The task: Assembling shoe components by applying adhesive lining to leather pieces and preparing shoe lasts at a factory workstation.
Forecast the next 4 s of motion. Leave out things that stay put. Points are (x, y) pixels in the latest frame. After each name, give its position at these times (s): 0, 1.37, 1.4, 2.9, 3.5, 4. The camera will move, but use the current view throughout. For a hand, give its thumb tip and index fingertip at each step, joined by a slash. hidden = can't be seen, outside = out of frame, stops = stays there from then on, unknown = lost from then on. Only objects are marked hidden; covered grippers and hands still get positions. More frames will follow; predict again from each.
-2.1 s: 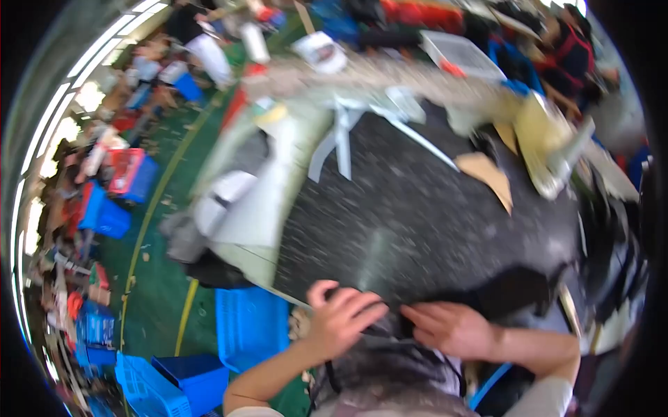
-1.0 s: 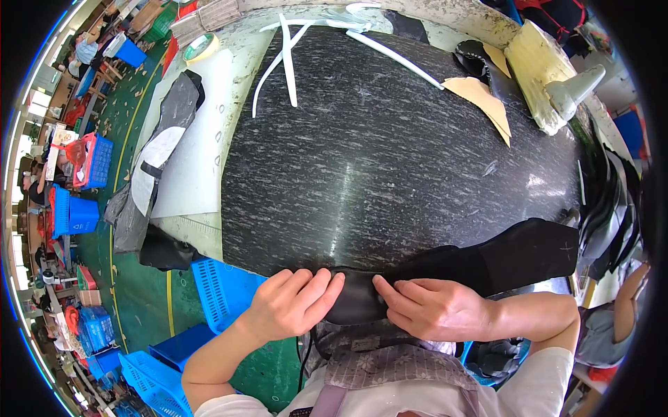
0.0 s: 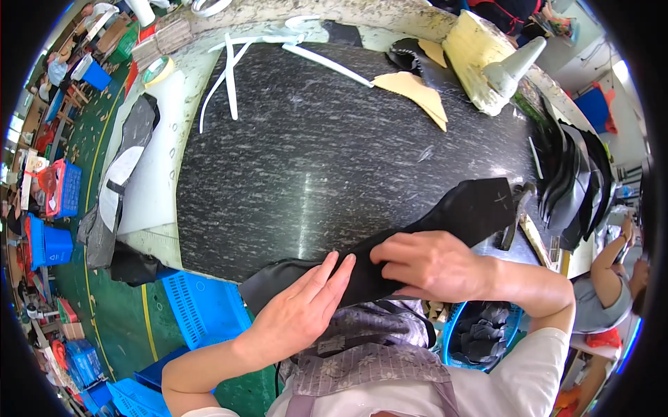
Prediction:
black leather shoe upper with lining: (381, 261) (572, 176) stops
black leather shoe upper with lining: (120, 179) (181, 169) (199, 169) (372, 258) (357, 248) (357, 248)
white reinforcing strip: (231, 78) (231, 78) (231, 78) (409, 249) (406, 232) (390, 267)
white reinforcing strip: (217, 83) (217, 83) (217, 83) (310, 305) (296, 70) (296, 70)
left hand: (325, 305)/(343, 274) (165, 205)/(131, 171) (189, 209)/(153, 170) (384, 270)/(398, 245) (339, 101)/(356, 37) (363, 284)/(371, 269)
right hand: (399, 296)/(395, 273) (412, 185)/(394, 150) (358, 204)/(327, 168) (407, 304)/(414, 269) (448, 296)/(436, 285) (435, 262)/(442, 255)

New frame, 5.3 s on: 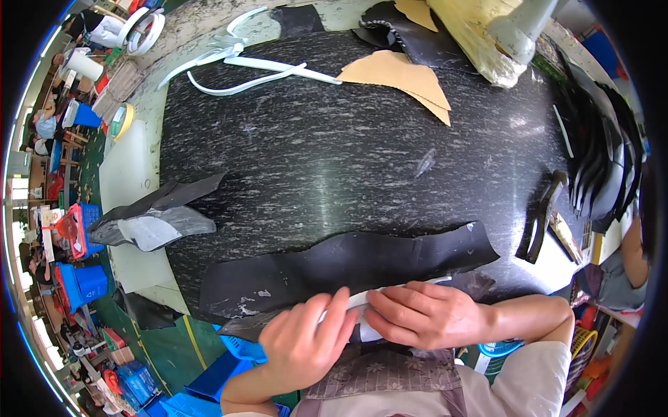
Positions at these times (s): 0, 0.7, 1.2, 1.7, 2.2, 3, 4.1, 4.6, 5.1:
black leather shoe upper with lining: (350, 284) (344, 285) (350, 278) (359, 278) (375, 277) (350, 318) (371, 326) (366, 328) (366, 319)
white reinforcing strip: (365, 297) (336, 301) (355, 297) (367, 305) (423, 299) (320, 347) (322, 349) (318, 349) hidden
left hand: (330, 309)/(341, 300) (283, 312)/(277, 305) (274, 298)/(278, 290) (335, 341)/(350, 322) (405, 277)/(388, 260) (424, 331)/(446, 303) (420, 331)/(436, 301) (422, 330)/(439, 301) (357, 330)/(362, 318)
right hand: (397, 326)/(378, 313) (355, 333)/(345, 321) (335, 339)/(309, 305) (383, 343)/(376, 330) (393, 340)/(371, 315) (449, 318)/(446, 303) (473, 295)/(460, 287) (494, 277)/(492, 266) (422, 346)/(408, 320)

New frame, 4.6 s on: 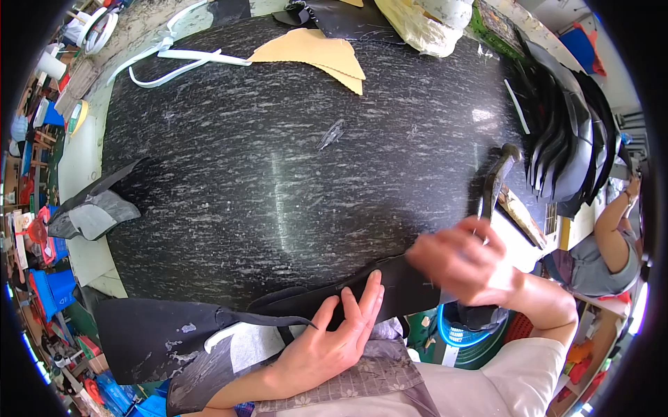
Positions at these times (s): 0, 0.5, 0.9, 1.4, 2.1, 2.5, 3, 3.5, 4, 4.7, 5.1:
black leather shoe upper with lining: (292, 318) (284, 310) (295, 308) (298, 316) (307, 313) (310, 316) (301, 323) (296, 323) (296, 325) (301, 318) (308, 317)
left hand: (352, 321)/(367, 288) (269, 318)/(271, 305) (249, 309)/(248, 291) (260, 337)/(265, 316) (252, 331)/(263, 318) (244, 325)/(237, 312) (241, 323)/(219, 304) (236, 323)/(234, 313) (238, 328)/(225, 307) (234, 349)/(239, 318) (244, 348)/(241, 329)
right hand: (431, 261)/(424, 247) (351, 338)/(328, 309) (355, 325)/(322, 309) (339, 335)/(314, 310) (332, 336)/(327, 328) (314, 343)/(302, 334) (305, 348)/(297, 343) (296, 343)/(251, 327) (293, 343)/(255, 323) (348, 338)/(325, 322) (285, 358)/(272, 333)

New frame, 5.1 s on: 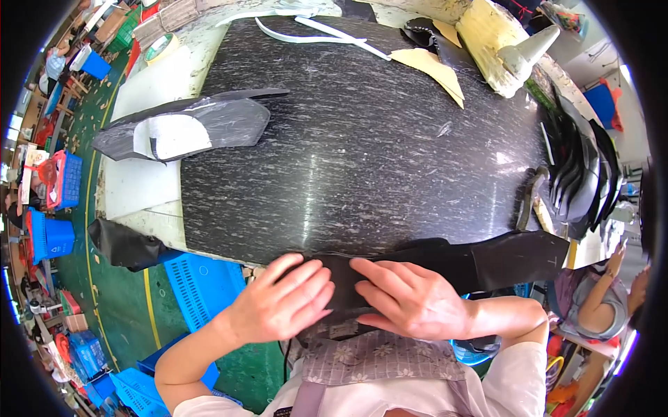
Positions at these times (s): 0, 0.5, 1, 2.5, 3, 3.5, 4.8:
black leather shoe upper with lining: (402, 273) (403, 257) (415, 257) (447, 198) hidden hidden hidden
black leather shoe upper with lining: (179, 129) (179, 129) (179, 129) (179, 129) (179, 129) (179, 129) (363, 225)
left hand: (317, 310)/(327, 285) (334, 294)/(342, 276) (343, 278)/(335, 261) (362, 292)/(388, 261) (331, 202)/(334, 186) (327, 205)/(339, 178) (378, 288)/(377, 265)
right hand: (366, 318)/(366, 287) (372, 297)/(360, 276) (379, 290)/(373, 279) (437, 261)/(430, 249) unknown

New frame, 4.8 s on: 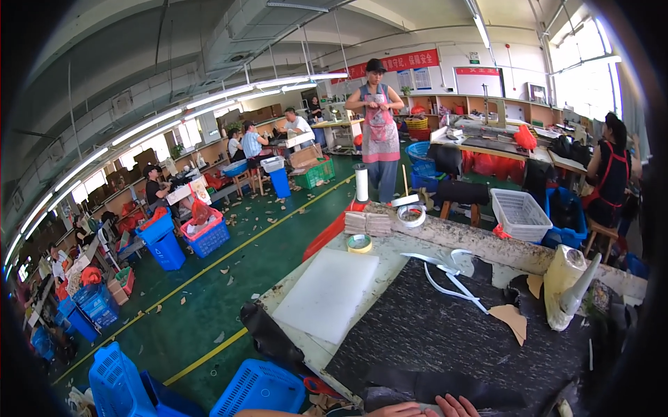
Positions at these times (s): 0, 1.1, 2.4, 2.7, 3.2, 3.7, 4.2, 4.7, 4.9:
black leather shoe upper with lining: (433, 396) (450, 393) (459, 397) (458, 400) stops
white reinforcing strip: (444, 290) outside (495, 393) (497, 396) (491, 396) outside (492, 415) (485, 397) (485, 394)
left hand: outside outside outside/(469, 411) outside/(481, 407) outside/(472, 408) outside/(469, 406) outside (443, 416)/(449, 410) (438, 416)/(445, 410)
right hand: outside/(430, 410) outside (494, 412)/(496, 401) outside/(496, 405) outside/(489, 407) outside/(484, 411) outside (490, 415)/(496, 407) (487, 416)/(493, 408)

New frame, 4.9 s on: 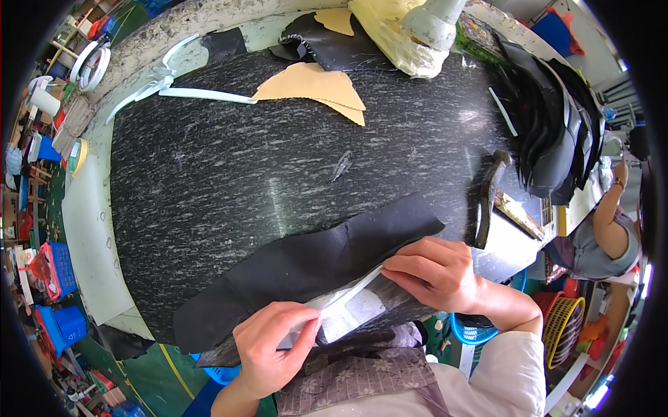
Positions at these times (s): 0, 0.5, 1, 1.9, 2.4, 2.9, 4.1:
black leather shoe upper with lining: (313, 284) (313, 284) (309, 288) (295, 286) (293, 290) (314, 293) (316, 332)
white reinforcing strip: (352, 291) (342, 288) (322, 297) (304, 298) (307, 296) (326, 302) (287, 369)
left hand: (313, 318)/(312, 314) (312, 310)/(312, 300) (287, 330)/(284, 322) (247, 317)/(242, 308) (285, 359)/(257, 338) (311, 363)/(314, 335) (373, 331)/(391, 305)
right hand: (389, 274)/(390, 266) (389, 281)/(376, 274) (368, 317)/(343, 304) (302, 336)/(267, 313) (340, 342)/(304, 316) (363, 336)/(339, 322) (415, 319)/(406, 302)

